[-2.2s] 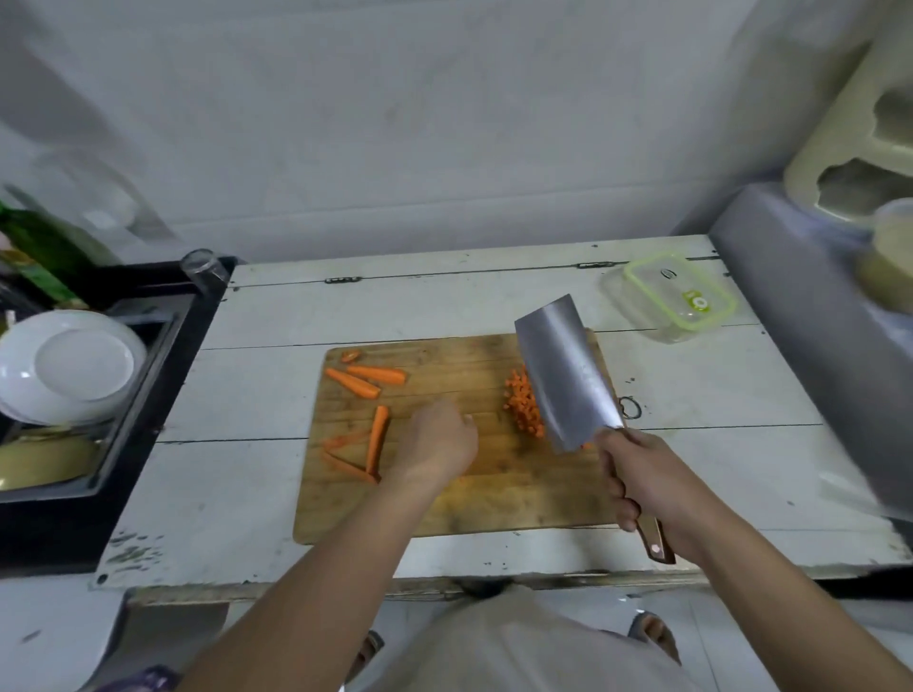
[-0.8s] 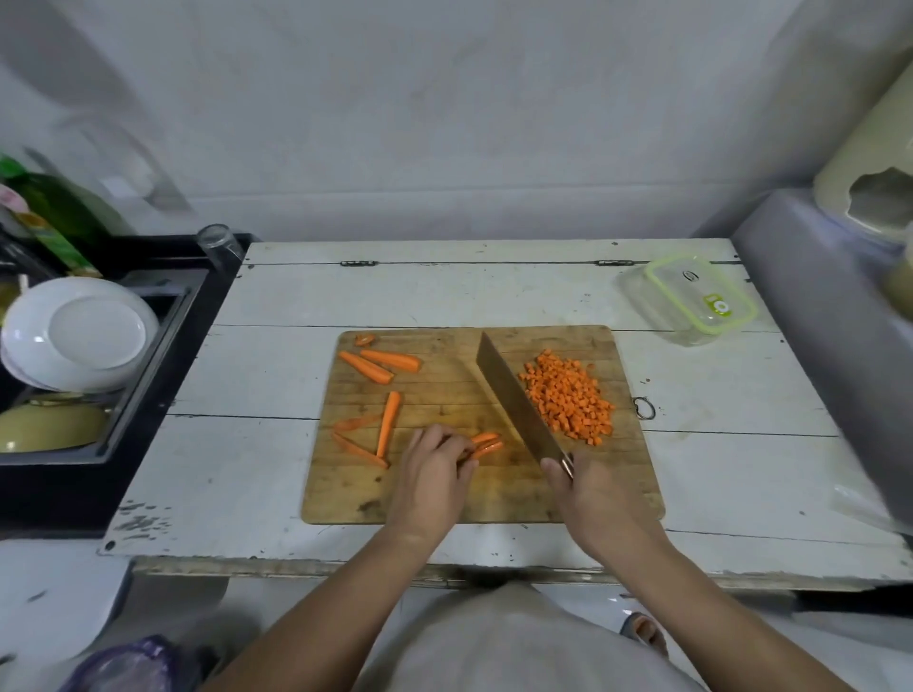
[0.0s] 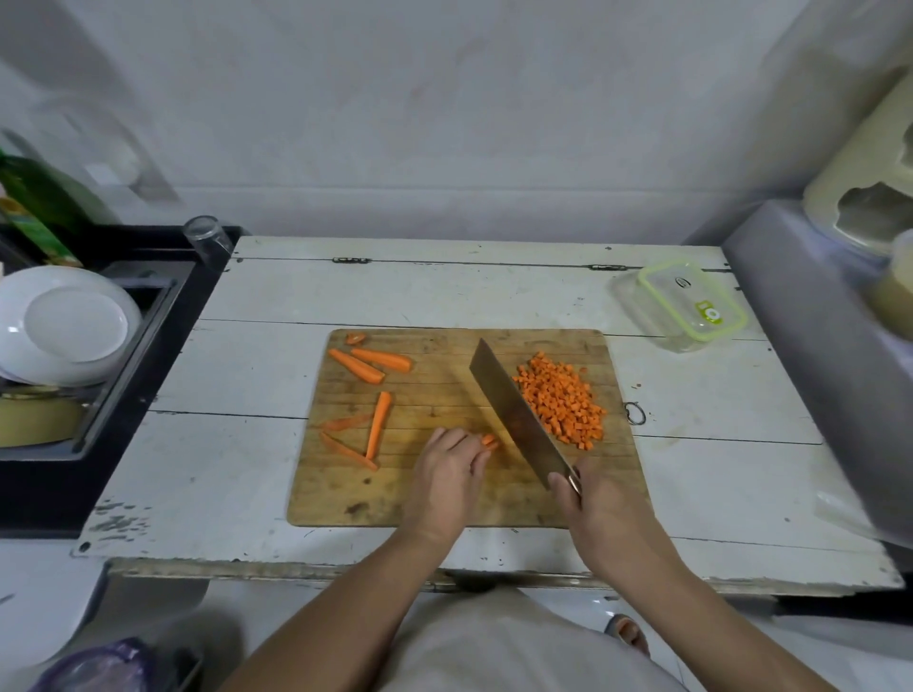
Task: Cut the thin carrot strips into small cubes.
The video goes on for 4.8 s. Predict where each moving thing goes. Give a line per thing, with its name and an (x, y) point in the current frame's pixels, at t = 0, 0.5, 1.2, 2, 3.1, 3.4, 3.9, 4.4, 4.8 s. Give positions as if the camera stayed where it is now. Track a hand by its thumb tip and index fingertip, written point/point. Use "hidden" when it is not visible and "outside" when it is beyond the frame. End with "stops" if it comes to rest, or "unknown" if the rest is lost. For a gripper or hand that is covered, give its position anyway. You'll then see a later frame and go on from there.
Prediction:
steel cleaver with wooden handle: (525, 421) (507, 411) (501, 412) (510, 409) (504, 447) (504, 460) (518, 430) (491, 453) (505, 440)
bunch of thin carrot strips: (485, 444) (485, 441) (482, 442) (477, 446) (476, 449) (477, 453) (474, 452) stops
left hand: (480, 453)/(485, 447) (480, 457)/(488, 448) (478, 458)/(484, 451) (472, 462)/(483, 450) (468, 472)/(479, 458) (464, 471)/(480, 457) (462, 477)/(476, 455) (463, 475)/(477, 455) (458, 481)/(472, 465)
right hand: (554, 469)/(569, 495) (530, 452)/(543, 466) (524, 452)/(538, 469) (531, 456)/(547, 477) (538, 500)/(560, 524) (542, 511)/(561, 529) (549, 476)/(564, 500) (528, 502)/(550, 520) (541, 491)/(561, 513)

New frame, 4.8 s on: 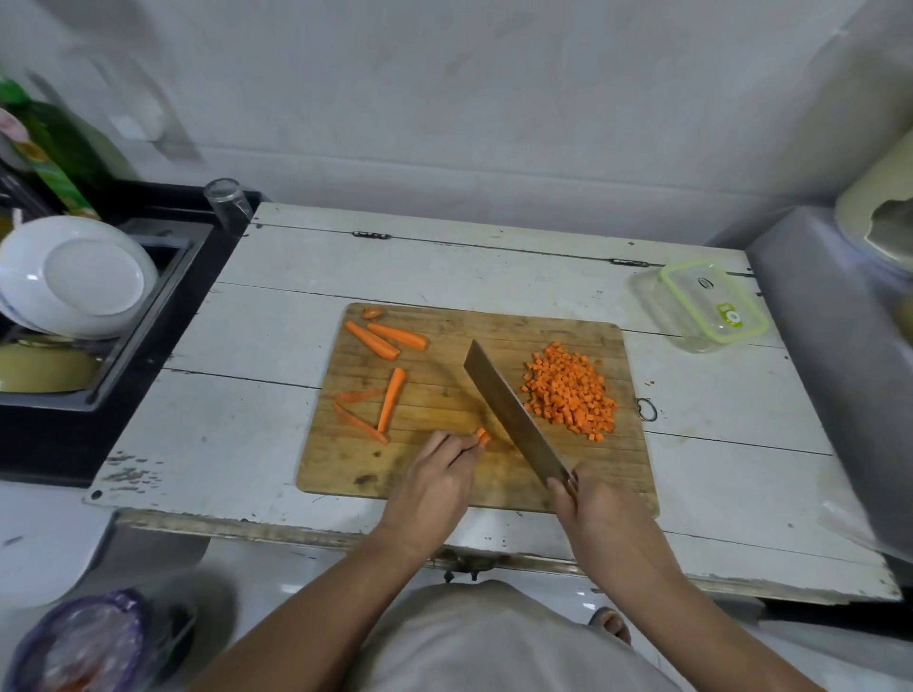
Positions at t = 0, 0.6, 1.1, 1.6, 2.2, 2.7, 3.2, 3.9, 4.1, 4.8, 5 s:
steel cleaver with wooden handle: (519, 424) (516, 412) (504, 452) (507, 443) (499, 422) (486, 451) (504, 460) (502, 465) (491, 457) (488, 468) (484, 454)
bunch of thin carrot strips: (479, 438) (477, 442) (475, 449) (474, 444) (468, 451) (468, 457) (467, 453) (462, 455) (460, 457) hidden hidden
left hand: (466, 461)/(481, 447) (465, 467)/(480, 448) (468, 466)/(479, 450) (465, 476)/(475, 449) (468, 477)/(473, 456) (466, 477)/(471, 465) (462, 482)/(466, 456) (459, 483)/(462, 461) (457, 482)/(461, 464) (452, 491)/(455, 465) (455, 495)/(457, 464)
right hand: (551, 476)/(569, 500) (541, 461)/(558, 481) (544, 504)/(566, 523) (545, 492)/(568, 514) (530, 469)/(546, 493) (528, 497)/(549, 514) (547, 509)/(573, 529) (548, 514)/(573, 535) (534, 504)/(558, 525) (548, 511)/(564, 526) (529, 493)/(551, 514)

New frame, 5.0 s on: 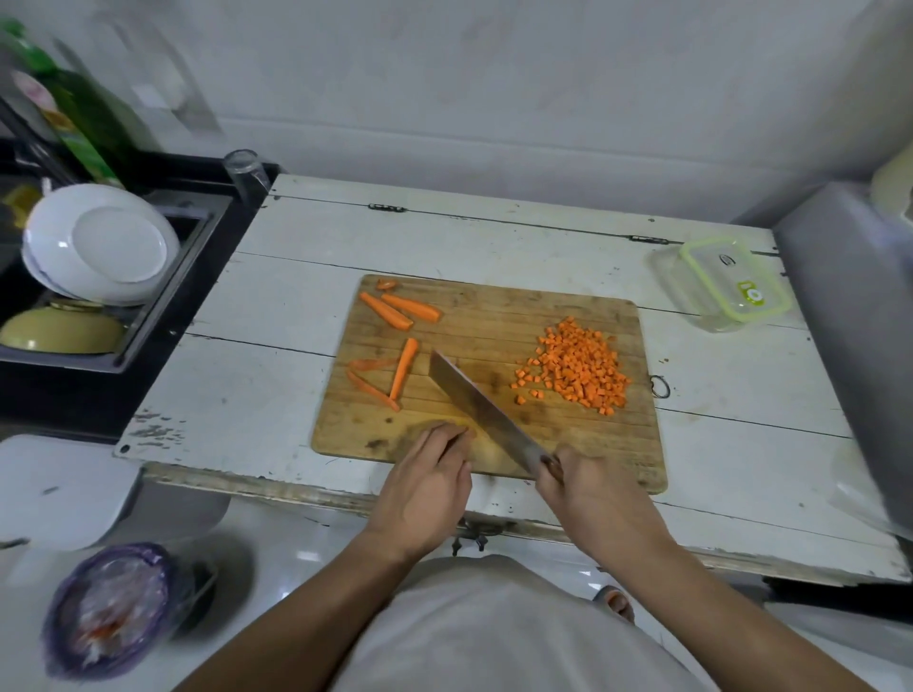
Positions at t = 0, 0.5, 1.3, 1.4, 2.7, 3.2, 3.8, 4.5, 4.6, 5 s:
steel cleaver with wooden handle: (492, 421) (513, 440) (521, 424) (523, 422) (513, 414) (533, 390) (574, 406) (578, 418) (578, 417) (545, 375)
left hand: (463, 460)/(466, 432) (458, 461)/(460, 431) (452, 442)/(466, 433) (458, 444)/(472, 434) (456, 444)/(463, 419) (429, 435)/(441, 417) (511, 380)/(532, 381) (555, 370)/(589, 371) (545, 354)/(582, 357) (390, 349)/(382, 368)
right hand: (535, 460)/(557, 480) (564, 485)/(584, 500) (573, 466)/(590, 489) (574, 464)/(592, 487) (557, 459)/(578, 483) (547, 437)/(563, 467) (633, 466)/(652, 454) (632, 484)/(648, 471) (636, 485)/(649, 472) (557, 423)/(562, 445)

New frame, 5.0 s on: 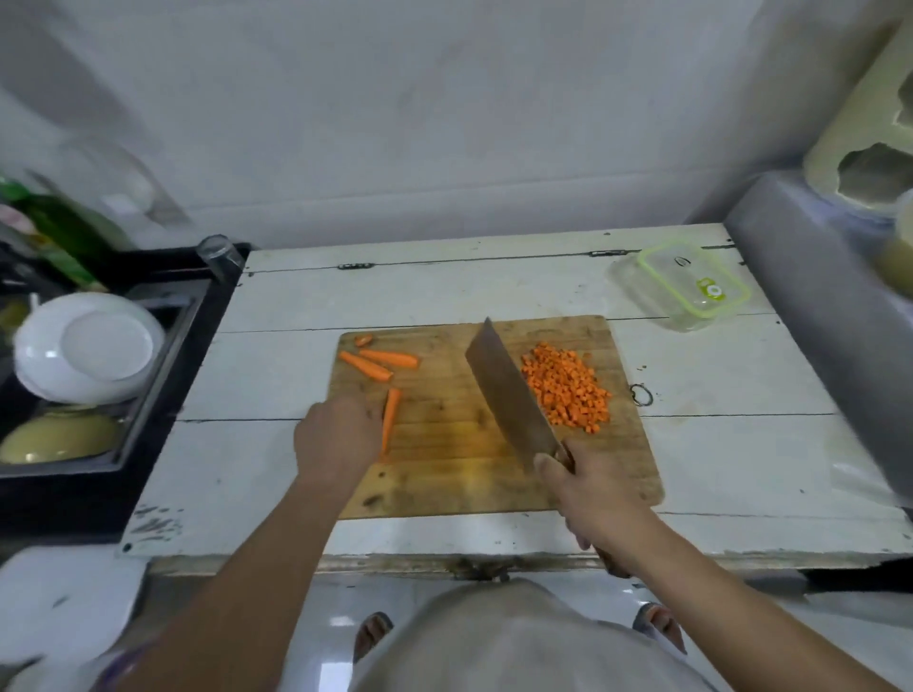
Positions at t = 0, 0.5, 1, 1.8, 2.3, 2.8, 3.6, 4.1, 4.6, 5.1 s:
steel cleaver with wooden handle: (519, 407) (506, 437) (525, 393) (496, 432) (495, 423) (489, 437) (492, 438) (492, 440) (501, 430) (538, 387)
long carrot piece: (389, 419) (421, 410) (446, 444) (473, 440) stops
left hand: (369, 406)/(364, 425) (421, 415)/(417, 419) (438, 443)/(439, 455) (470, 466)/(473, 453) (471, 473)/(470, 442) (469, 473)/(470, 442) (472, 474)/(476, 449) (475, 471)/(476, 448) (474, 472)/(478, 450) (445, 432)/(456, 406)
right hand: (538, 452)/(547, 473) (535, 482)/(549, 507) (571, 442)/(588, 459) (536, 466)/(538, 475) (543, 468)/(554, 481) (537, 474)/(547, 483) (543, 475)/(559, 487) (554, 487)/(555, 489) (546, 466)/(558, 481) (579, 432)/(588, 446)

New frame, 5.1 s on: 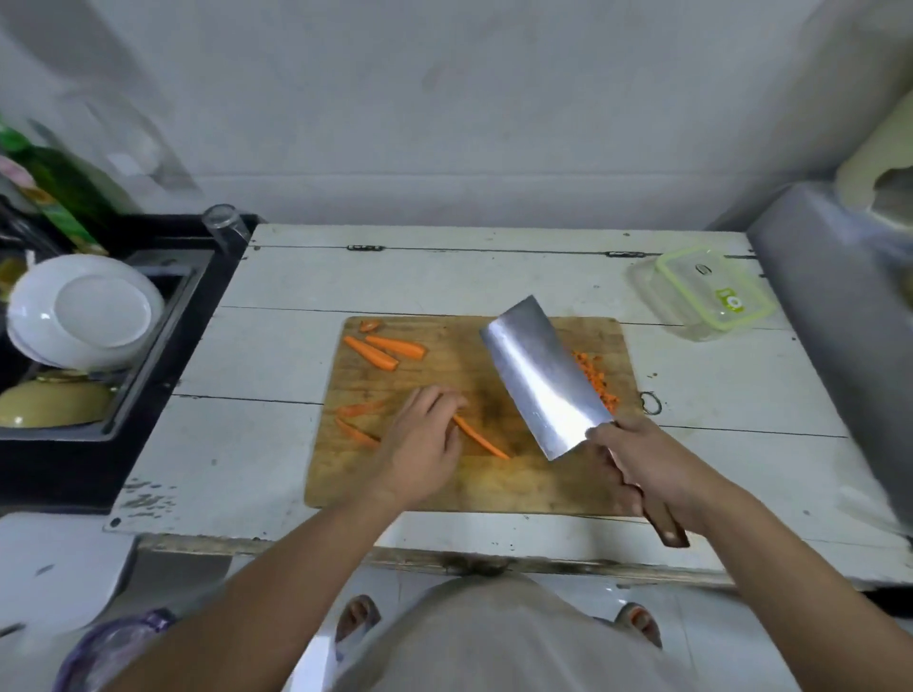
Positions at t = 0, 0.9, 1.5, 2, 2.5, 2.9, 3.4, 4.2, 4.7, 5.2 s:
steel cleaver with wooden handle: (553, 390) (633, 380) (618, 386) (567, 404) (536, 408) (534, 413) (539, 412) (523, 425) (514, 415) (531, 409)
long carrot piece: (479, 435) (505, 423) (483, 433) (482, 428) (466, 420) (463, 429) (483, 436) stops
left hand: (452, 427)/(465, 402) (494, 396)/(504, 394) (468, 406)/(486, 394) (477, 440)/(481, 414) (441, 449)/(460, 423) (454, 439)/(447, 411) (460, 460)/(479, 432) (479, 447)/(480, 445) stops
right hand: (592, 439)/(600, 455) (645, 427)/(646, 446) (631, 432)/(634, 450) (594, 454)/(597, 466) (568, 449)/(574, 460) (567, 453)/(577, 473) (572, 457)/(579, 475) (563, 475)/(573, 495) (554, 465)/(561, 479) (564, 450)/(566, 454)

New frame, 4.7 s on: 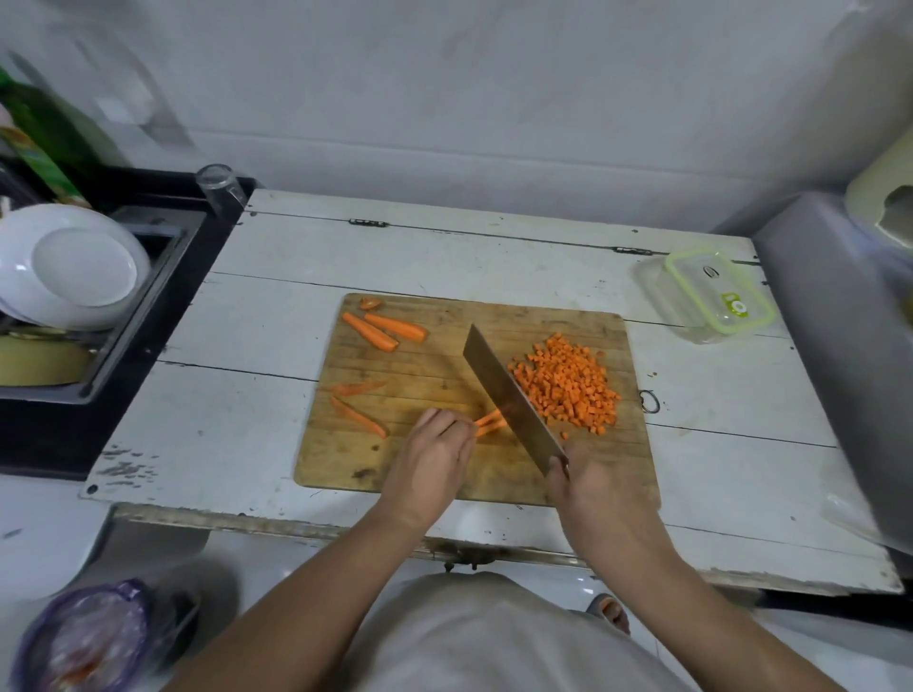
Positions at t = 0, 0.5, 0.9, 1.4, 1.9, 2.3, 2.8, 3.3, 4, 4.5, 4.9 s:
steel cleaver with wooden handle: (516, 405) (533, 400) (507, 383) (503, 396) (511, 424) (542, 389) (526, 427) (530, 406) (531, 415) (528, 396) (502, 415)
right hand: (555, 458)/(560, 472) (565, 444)/(566, 447) (540, 424)/(546, 435) (537, 442)/(543, 458) (548, 471)/(554, 493) (573, 431)/(576, 436) (562, 475)/(570, 496) (564, 459)/(566, 469) (564, 469)/(567, 484) (557, 444)/(559, 449) (534, 459)/(542, 480)

